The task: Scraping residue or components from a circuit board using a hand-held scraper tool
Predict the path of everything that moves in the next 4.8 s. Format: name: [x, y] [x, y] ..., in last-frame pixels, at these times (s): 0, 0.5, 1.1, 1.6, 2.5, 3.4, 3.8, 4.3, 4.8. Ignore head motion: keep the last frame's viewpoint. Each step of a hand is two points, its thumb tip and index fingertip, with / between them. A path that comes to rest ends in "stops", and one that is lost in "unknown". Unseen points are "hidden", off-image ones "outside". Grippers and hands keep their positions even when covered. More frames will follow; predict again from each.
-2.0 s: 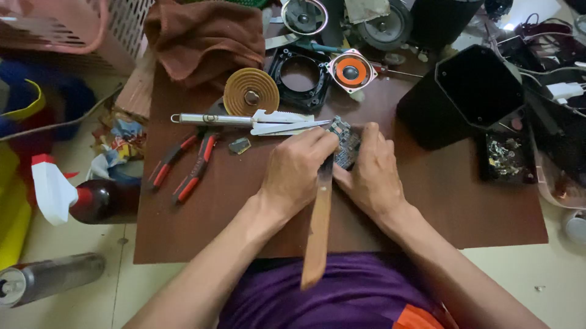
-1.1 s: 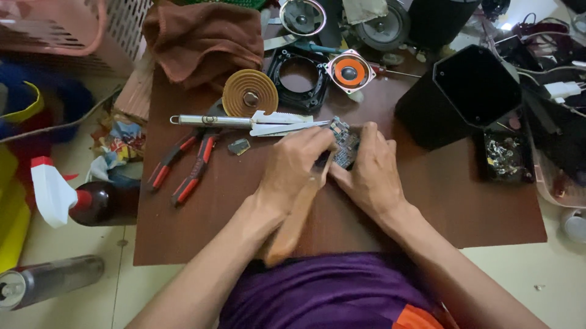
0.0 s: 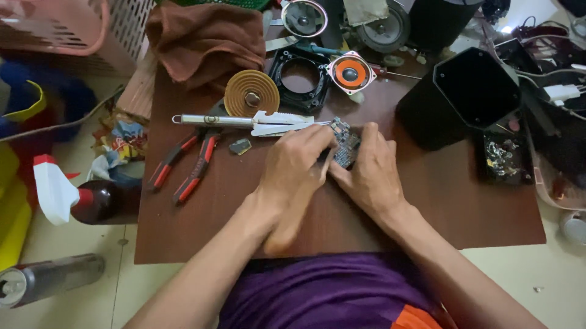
wooden-handled knife: [312, 181] [306, 177] [294, 169] [292, 168] [293, 145] [292, 141] [322, 176] [327, 176] [344, 191]
left hand: [334, 152]/[332, 149] [333, 152]/[335, 147] [331, 143]/[329, 143] [330, 142]/[326, 138] [333, 130]/[323, 133] [335, 132]/[329, 134] [344, 142]/[337, 145] [337, 154]/[332, 142] [344, 153]/[338, 152]
right hand: [329, 162]/[354, 135] [329, 163]/[353, 135] [327, 162]/[353, 128] [328, 158]/[354, 127] [326, 159]/[354, 126] [327, 156]/[354, 125] [331, 155]/[355, 129] [333, 159]/[354, 127] [343, 155]/[358, 130]

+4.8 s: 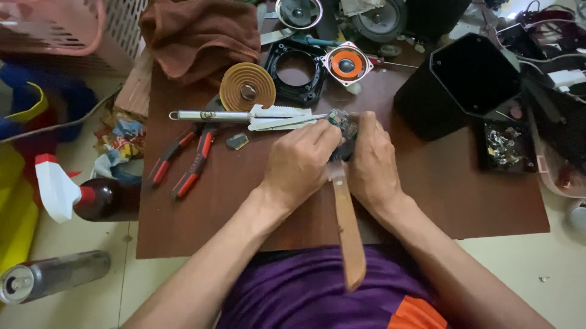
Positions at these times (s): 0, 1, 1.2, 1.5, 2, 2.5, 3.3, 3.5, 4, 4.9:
wooden-handled knife: [340, 183] [331, 168] [321, 165] [319, 161] [302, 141] [316, 156] [232, 102] [229, 101] [260, 118] [263, 106]
small blue circuit board: [343, 133] [343, 133] [344, 133] [342, 133] [341, 133] [342, 132] [332, 131] [332, 129] [333, 131] [333, 146]
left hand: [339, 145]/[334, 143] [334, 138]/[334, 138] [337, 132]/[335, 133] [340, 130]/[332, 135] [334, 123]/[328, 130] [334, 129]/[331, 137] [292, 111]/[290, 111] [289, 130]/[289, 120] [283, 162]/[265, 159] [286, 128]/[280, 118]
right hand: [340, 147]/[354, 121] [336, 142]/[350, 119] [328, 150]/[351, 119] [327, 149]/[349, 118] [326, 148]/[350, 116] [326, 147]/[351, 116] [326, 147]/[345, 104] [332, 151]/[349, 107] [324, 152]/[345, 115] [328, 112]/[341, 99]

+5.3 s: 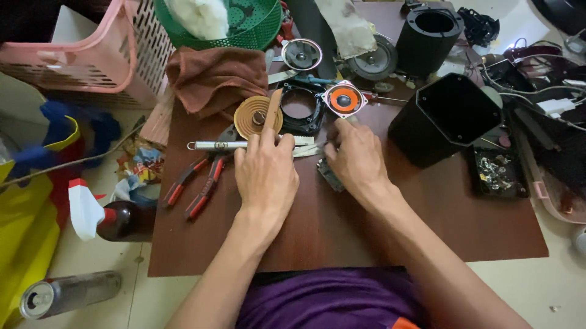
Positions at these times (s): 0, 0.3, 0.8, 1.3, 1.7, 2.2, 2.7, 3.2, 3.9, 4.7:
wooden-handled knife: [268, 133] [265, 136] [265, 147] stops
small blue circuit board: [331, 174] [331, 174] [336, 171] [335, 171] [335, 170] [336, 171] stops
metal tweezers: [305, 149] [308, 140] [318, 177] [295, 154] [287, 158] [289, 151] [278, 159] [304, 164] [306, 163] [291, 154]
left hand: [285, 157]/[288, 151] [295, 159]/[292, 150] [314, 177]/[328, 157] [301, 154]/[301, 153] [309, 155]/[306, 152] [311, 154]/[309, 148] [301, 158]/[298, 157] [321, 160]/[319, 160] [323, 162]/[320, 161] [314, 155]/[308, 153]
right hand: [333, 144]/[334, 140] [346, 136]/[348, 129] [353, 158]/[345, 145] [339, 158]/[344, 153] [342, 158]/[341, 147] [336, 160]/[339, 154] [348, 170]/[371, 134] [330, 189]/[353, 156] stops

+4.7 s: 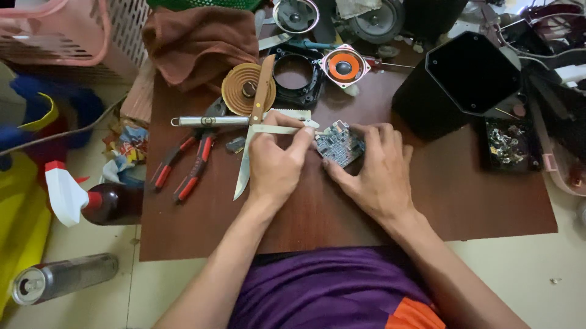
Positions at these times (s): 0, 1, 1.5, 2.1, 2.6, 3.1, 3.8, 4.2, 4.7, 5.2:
wooden-handled knife: [255, 122] [255, 122] [255, 122] [255, 122] [255, 122] [255, 122] [253, 128] [268, 152] [280, 147] [296, 143]
metal tweezers: [286, 130] [292, 127] [292, 128] [299, 133] [291, 130] [289, 121] [299, 116] stops
left hand: [311, 130]/[305, 128] [318, 131]/[311, 124] [320, 134]/[313, 127] [317, 132]/[312, 130] [311, 131]/[308, 129] [298, 114]/[279, 99] [267, 160]/[257, 157] [307, 132]/[313, 125] [329, 143]/[322, 142] [332, 142]/[332, 136]
right hand: [327, 166]/[353, 128] [346, 147]/[346, 126] [349, 145]/[354, 129] [323, 160]/[348, 130] [322, 160]/[349, 131] [329, 155]/[358, 125] [328, 154]/[357, 118] [328, 157]/[349, 118] stops

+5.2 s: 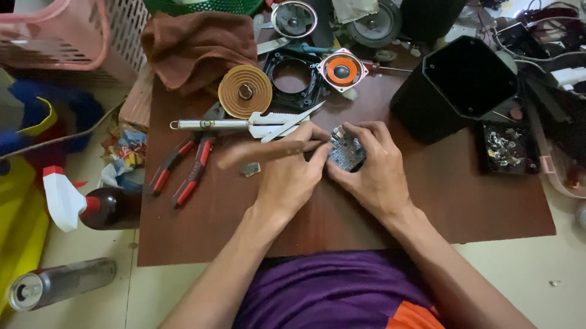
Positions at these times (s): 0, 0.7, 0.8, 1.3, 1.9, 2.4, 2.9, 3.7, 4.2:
wooden-handled knife: [293, 147] [305, 167] [305, 166] [323, 177] [313, 172] [310, 169] [307, 167] stops
left hand: [329, 146]/[329, 140] [330, 152]/[334, 145] [330, 150]/[331, 148] [324, 163]/[338, 147] [327, 147]/[331, 146] [330, 151]/[337, 147] [331, 150]/[331, 147] [331, 146]/[332, 144] [328, 152]/[331, 147]

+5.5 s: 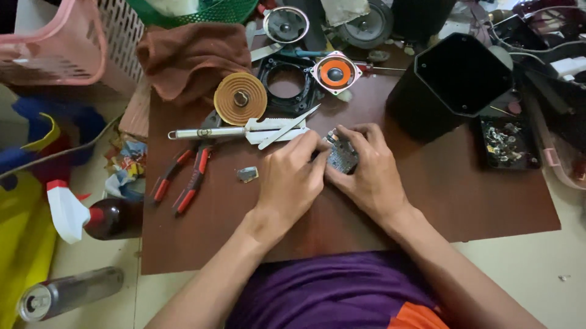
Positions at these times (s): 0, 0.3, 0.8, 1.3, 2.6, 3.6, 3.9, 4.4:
wooden-handled knife: [302, 174] [323, 184] [321, 181] [247, 135] [287, 169] [319, 186] [316, 192] [320, 192]
left hand: [325, 153]/[325, 151] [321, 157]/[337, 151] [338, 165]/[332, 154] [319, 139]/[313, 133] [320, 159]/[325, 155] [313, 164]/[331, 160] stops
right hand: [331, 167]/[338, 128] [335, 171]/[339, 130] [332, 169]/[339, 128] [327, 154]/[330, 132] [323, 174]/[341, 136] [333, 176]/[345, 139] stops

